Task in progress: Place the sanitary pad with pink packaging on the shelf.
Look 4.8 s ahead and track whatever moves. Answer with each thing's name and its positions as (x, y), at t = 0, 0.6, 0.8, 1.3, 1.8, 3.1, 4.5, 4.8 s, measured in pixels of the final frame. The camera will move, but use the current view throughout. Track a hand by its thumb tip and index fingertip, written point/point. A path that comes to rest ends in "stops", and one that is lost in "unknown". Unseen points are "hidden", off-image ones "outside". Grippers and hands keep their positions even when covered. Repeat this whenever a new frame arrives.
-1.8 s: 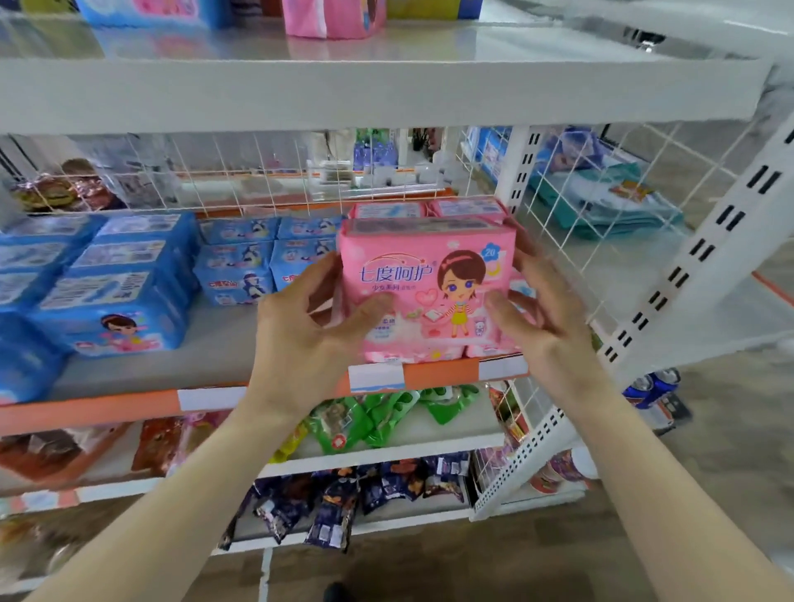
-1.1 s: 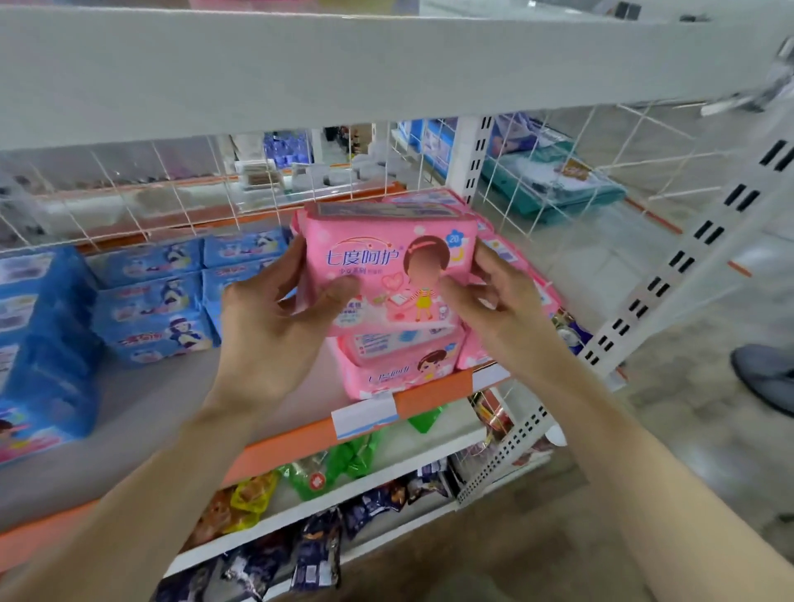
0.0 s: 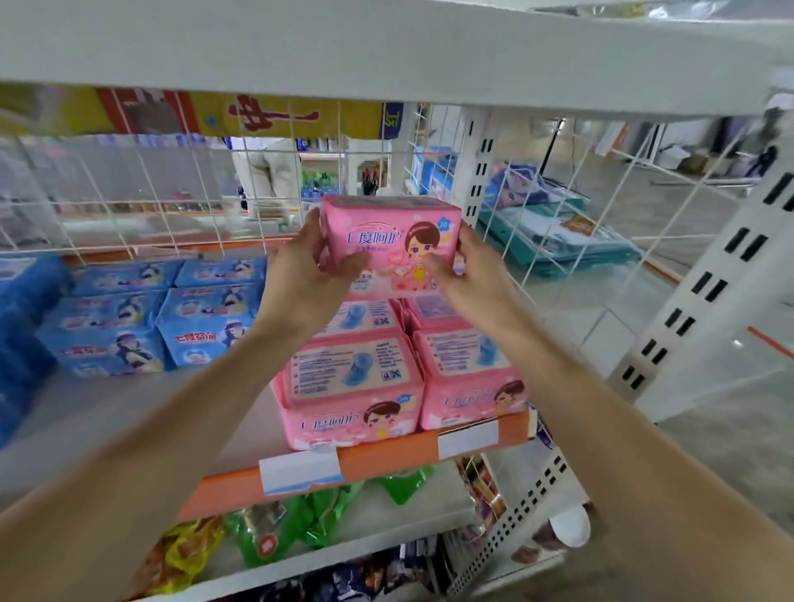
pink sanitary pad pack: (392, 245) (411, 218) (418, 216) (419, 211) (425, 213) (424, 214) (418, 217) (418, 217)
left hand: (359, 254)/(344, 245) (389, 235)/(368, 235) (399, 228)/(378, 227) (408, 223)/(386, 209) (410, 218)/(384, 232) (405, 239)/(378, 238) (395, 328)/(373, 281) (407, 364)/(380, 295)
right hand: (423, 256)/(430, 229) (436, 229)/(444, 196) (447, 228)/(446, 207) (447, 231)/(440, 200) (456, 220)/(455, 217) (446, 232)/(476, 207) (416, 316)/(440, 269) (427, 353)/(457, 282)

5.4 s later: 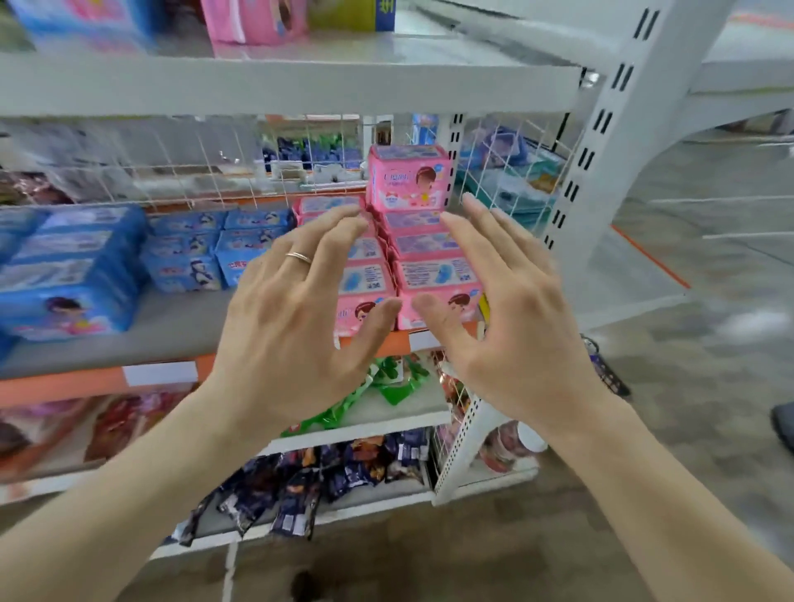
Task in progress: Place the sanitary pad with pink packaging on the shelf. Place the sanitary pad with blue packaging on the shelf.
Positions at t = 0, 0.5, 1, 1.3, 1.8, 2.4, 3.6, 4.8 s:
small blue sanitary pad pack: hidden outside outside outside outside outside outside (120, 272)
left hand: (393, 294)/(355, 222) (85, 166)/(37, 54) outside outside outside outside outside (47, 270)/(32, 233)
right hand: (420, 289)/(449, 212) (183, 152)/(229, 47) outside outside outside outside (224, 119)/outside (146, 219)/(196, 291)

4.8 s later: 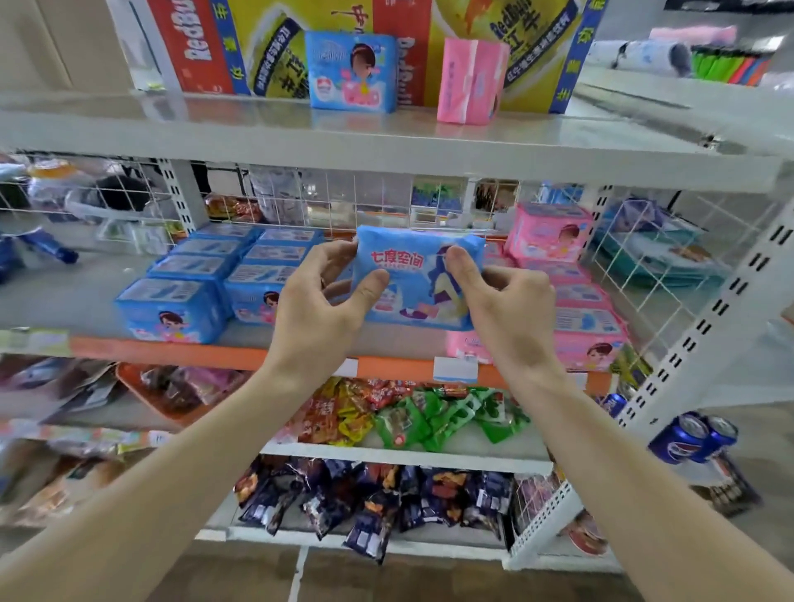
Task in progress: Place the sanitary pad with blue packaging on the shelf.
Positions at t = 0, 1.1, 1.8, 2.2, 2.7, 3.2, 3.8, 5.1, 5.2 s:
small blue sanitary pad pack: (418, 278) (360, 298) (347, 302) (346, 297) stops
left hand: (385, 271)/(364, 246) (341, 301)/(339, 303) (343, 313)/(325, 288) (340, 309)/(319, 283) (342, 312)/(319, 282) (334, 315)/(314, 280) (327, 334)/(322, 303) (433, 347)/(410, 288) (445, 328)/(417, 269)
right hand: (453, 246)/(451, 299) (390, 294)/(383, 312) (359, 309)/(368, 296) (360, 304)/(373, 287) (359, 308)/(377, 288) (359, 313)/(387, 284) (341, 320)/(368, 283) (457, 330)/(478, 252) (468, 314)/(487, 233)

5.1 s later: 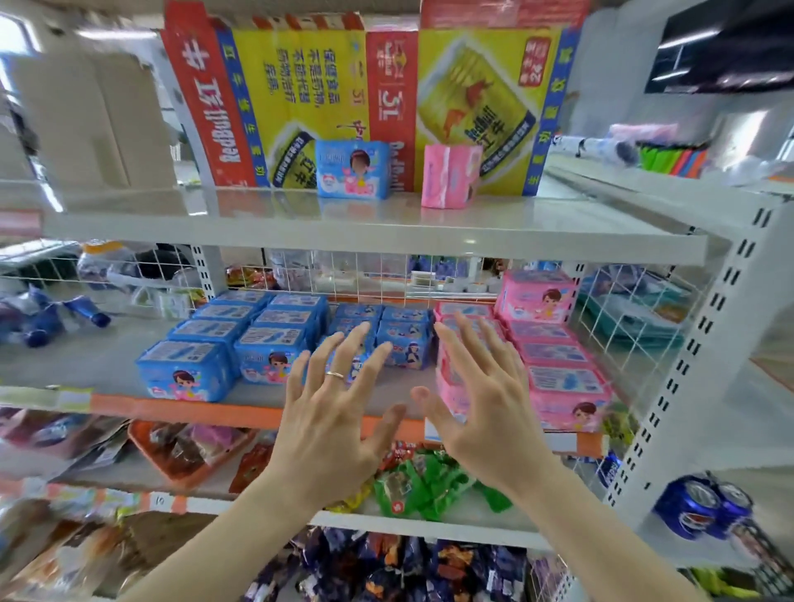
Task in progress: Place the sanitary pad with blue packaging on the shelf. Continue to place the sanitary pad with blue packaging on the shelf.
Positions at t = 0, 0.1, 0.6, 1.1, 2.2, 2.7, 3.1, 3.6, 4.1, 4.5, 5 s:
blue sanitary pad pack with cartoon girl: (352, 169) (352, 169) (352, 169) (352, 169) (353, 171) (357, 89) (386, 103) (472, 174) (516, 203) (535, 212) (515, 265)
left hand: (400, 403)/(385, 350) (408, 385)/(389, 334) (400, 300)/(381, 250) (344, 194)/(331, 152) (336, 178)/(331, 131) (336, 147)/(307, 67) (354, 153)/(322, 62) (420, 239)/(403, 127) (474, 278)/(432, 213) (416, 273)/(454, 169) (463, 285)/(448, 230)
right hand: (417, 387)/(439, 320) (424, 373)/(443, 305) (419, 281)/(445, 216) (349, 180)/(379, 134) (367, 180)/(368, 133) (368, 100)/(393, 78) (430, 150)/(438, 93) (555, 246)/(571, 142) (570, 286)/(635, 181) (593, 257)/(603, 211) (596, 260)/(566, 253)

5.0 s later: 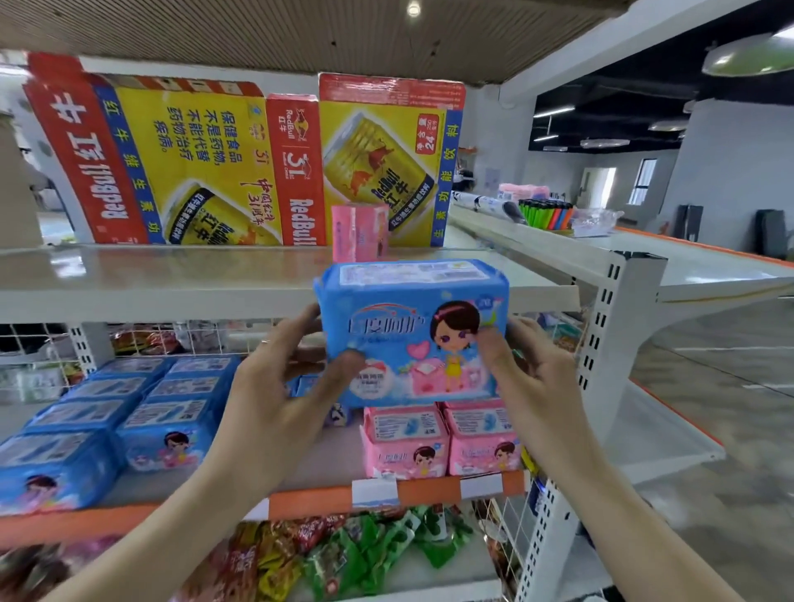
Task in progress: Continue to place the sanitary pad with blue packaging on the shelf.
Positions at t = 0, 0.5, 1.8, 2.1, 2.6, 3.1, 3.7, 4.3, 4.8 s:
blue sanitary pad pack with cartoon girl: (413, 333) (408, 377) (391, 440) (340, 475) (186, 483) (97, 490) (126, 473) (148, 462) (152, 457)
left hand: (356, 366)/(342, 304) (356, 333)/(357, 384) (366, 429)/(341, 442) (311, 481)/(297, 493) (146, 498)/(164, 488) (73, 503)/(46, 539) (80, 484)/(85, 504) (112, 502)/(98, 479) (113, 511)/(80, 512)
right hand: (481, 330)/(458, 319) (468, 327)/(497, 400) (443, 430)/(444, 452) (388, 467)/(383, 476) (225, 487)/(227, 492) (124, 488)/(148, 486) (157, 491)/(184, 455) (168, 488)/(192, 461) (171, 488)/(200, 463)

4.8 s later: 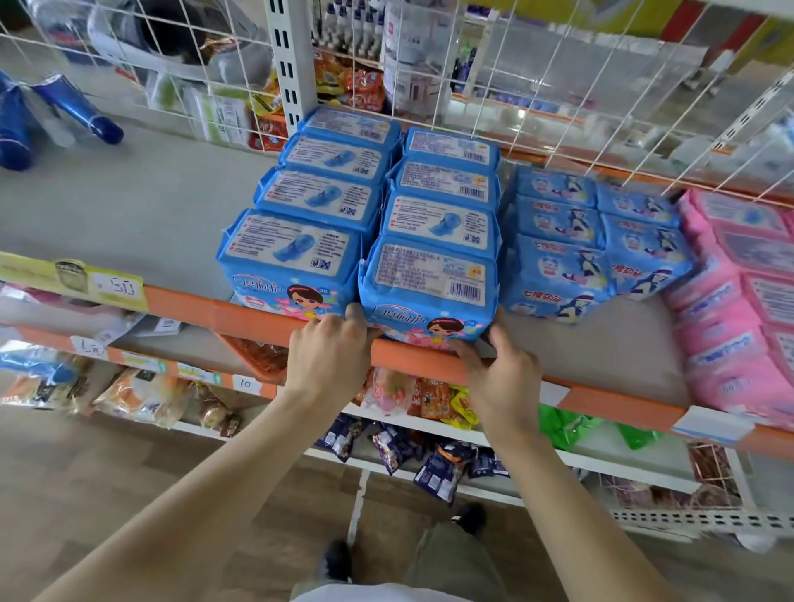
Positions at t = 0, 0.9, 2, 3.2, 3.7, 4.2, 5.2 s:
left hand: (374, 339)/(350, 339) (244, 256)/(261, 235) (265, 227)/(284, 216) (347, 342)/(356, 290) (374, 376)/(354, 298) (417, 452)/(397, 360) outside
right hand: (448, 338)/(475, 311) (502, 314)/(503, 278) (477, 285)/(481, 258) (454, 346)/(463, 291) (446, 386)/(459, 329) (464, 473)/(482, 376) outside

